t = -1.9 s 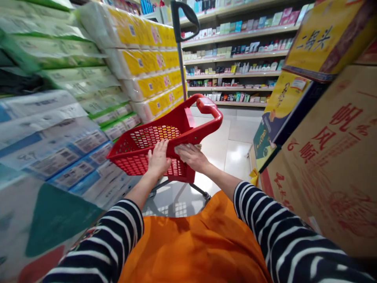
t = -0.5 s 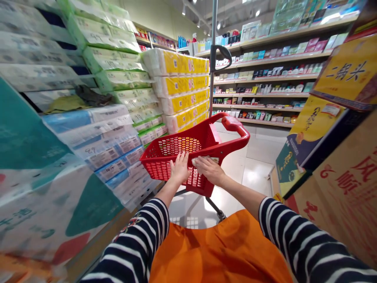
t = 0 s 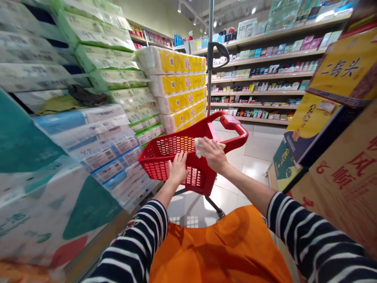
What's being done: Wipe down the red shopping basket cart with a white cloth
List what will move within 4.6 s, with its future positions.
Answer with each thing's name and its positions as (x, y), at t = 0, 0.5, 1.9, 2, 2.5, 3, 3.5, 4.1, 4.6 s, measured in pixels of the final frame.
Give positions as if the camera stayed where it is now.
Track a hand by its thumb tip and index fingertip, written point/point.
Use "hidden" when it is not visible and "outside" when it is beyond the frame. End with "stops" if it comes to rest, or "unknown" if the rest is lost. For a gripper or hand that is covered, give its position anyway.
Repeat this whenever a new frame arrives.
white cloth: (201, 147) (214, 140) (196, 153) (192, 156) (200, 154) (208, 152) (191, 159) (164, 169) (186, 162)
left hand: (186, 169)/(188, 153) (182, 169)/(181, 154) (175, 176)/(175, 160) (176, 176)/(175, 160) (177, 180)/(175, 164) (173, 182)/(172, 166) (167, 182)/(165, 166) (157, 188)/(155, 170) (159, 185)/(157, 167)
right hand: (206, 153)/(198, 147) (213, 145)/(207, 141) (198, 156)/(194, 153) (194, 157)/(190, 155) (202, 157)/(197, 153) (210, 154)/(205, 149) (193, 162)/(188, 157) (168, 171)/(164, 167) (191, 167)/(183, 162)

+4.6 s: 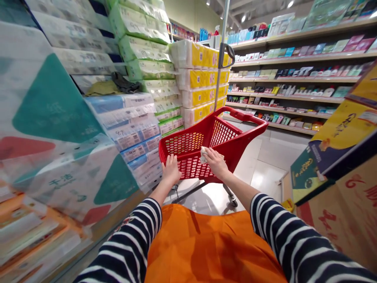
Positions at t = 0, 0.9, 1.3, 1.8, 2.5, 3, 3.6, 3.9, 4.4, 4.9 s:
white cloth: (206, 155) (182, 165) (181, 159) (187, 156) (197, 155) (202, 154) (215, 149) (220, 161) (224, 149) (232, 135)
left hand: (178, 171)/(177, 155) (163, 172)/(167, 156) (164, 172)/(169, 156) (166, 171)/(169, 155) (178, 167)/(180, 153) (182, 168)/(184, 152) (184, 166)/(185, 152) (190, 166)/(192, 152) stops
right hand: (210, 160)/(202, 154) (182, 175)/(173, 171) (176, 170)/(167, 167) (189, 166)/(181, 163) (198, 162)/(191, 158) (206, 161)/(199, 157) (218, 155)/(212, 150) (223, 165)/(218, 159) (228, 154)/(223, 149) (236, 139)/(231, 131)

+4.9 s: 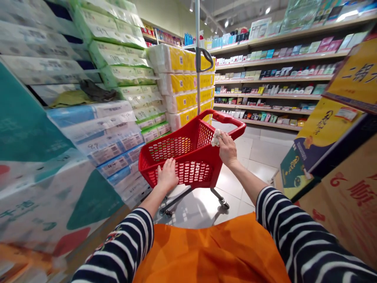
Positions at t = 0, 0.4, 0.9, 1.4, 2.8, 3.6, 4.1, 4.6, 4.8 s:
red shopping cart: (188, 151) (187, 152) (190, 151) (191, 153) (194, 156) (202, 157) (206, 155) (208, 151) (207, 152)
white cloth: (216, 139) (200, 146) (189, 153) (186, 158) (199, 166) (203, 180) (206, 179) (200, 176) (209, 177)
left hand: (174, 175)/(176, 160) (173, 176)/(173, 160) (171, 178)/(169, 161) (175, 181)/(173, 164) (182, 199)/(184, 177) (184, 192)/(188, 174) (189, 191)/(192, 175) (186, 190)/(188, 171) (188, 190)/(189, 172)
right hand: (220, 143)/(215, 135) (206, 149)/(200, 143) (192, 156)/(187, 151) (190, 160)/(186, 154) (201, 167)/(196, 165) (204, 181)/(199, 176) (208, 182)/(204, 174) (200, 180)/(198, 173) (206, 181)/(204, 172)

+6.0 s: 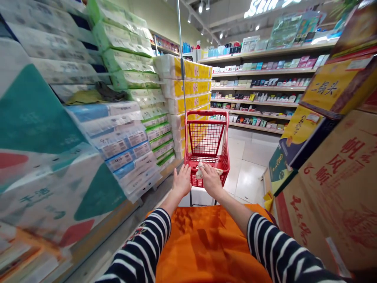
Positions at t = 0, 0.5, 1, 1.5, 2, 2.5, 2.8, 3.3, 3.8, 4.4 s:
white cloth: (202, 171) (214, 170) (213, 169) (212, 167) (207, 170) (202, 167) (210, 168) (204, 168) (205, 168) (201, 167)
right hand: (205, 175)/(200, 167) (214, 174)/(210, 167) (210, 172)/(208, 165) (210, 169)/(207, 164) (204, 173)/(202, 169) (202, 173)/(199, 164) (211, 171)/(206, 167) (206, 174)/(202, 170) (205, 175)/(201, 170) (202, 175)/(198, 169)

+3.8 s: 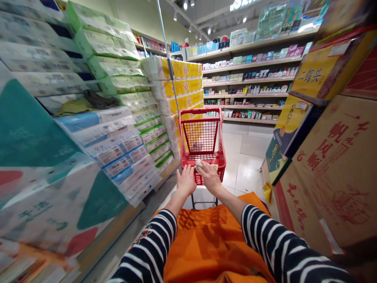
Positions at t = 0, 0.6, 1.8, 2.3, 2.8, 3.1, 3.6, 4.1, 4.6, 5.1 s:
white cloth: (200, 165) (197, 165) (192, 167) (190, 174) (186, 175) (187, 182) (192, 172) (197, 169) (201, 165) (211, 165)
left hand: (193, 181)/(194, 167) (191, 182)/(193, 167) (178, 173)/(183, 162) (178, 174)/(185, 164) (188, 181)/(188, 179) (187, 183)/(189, 184) (188, 188)/(188, 184) (188, 179)/(191, 167) (190, 177)/(193, 164) (190, 179)/(193, 165)
right hand: (201, 172)/(197, 167) (198, 172)/(194, 167) (194, 170)/(189, 169) (189, 181)/(183, 181) (192, 179)/(183, 171) (194, 190)/(186, 181) (193, 180)/(187, 178) (200, 177)/(192, 174) (206, 177)/(198, 175) (216, 176)/(208, 171)

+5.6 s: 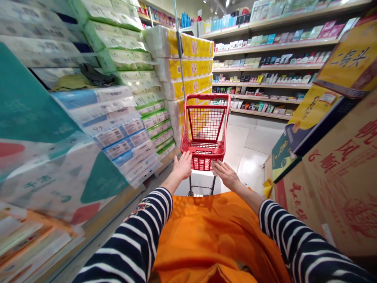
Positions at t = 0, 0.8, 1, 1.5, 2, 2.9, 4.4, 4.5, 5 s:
white cloth: (216, 166) (196, 167) (194, 170) (199, 157) (201, 157) (199, 165) (223, 161) (222, 161) (233, 164)
left hand: (189, 167)/(193, 153) (198, 168)/(198, 163) (196, 168)/(196, 170) (191, 164)/(193, 160) (187, 162)/(191, 152) (181, 165)/(188, 154) (215, 171)/(220, 160) (213, 167)/(218, 159) (217, 162)/(218, 163)
right hand: (219, 171)/(212, 165) (202, 170)/(194, 161) (199, 174)/(191, 165) (202, 166)/(194, 163) (202, 167)/(194, 163) (195, 171)/(190, 168) (227, 161)/(221, 155) (224, 162)/(218, 157) (236, 164)/(228, 159)

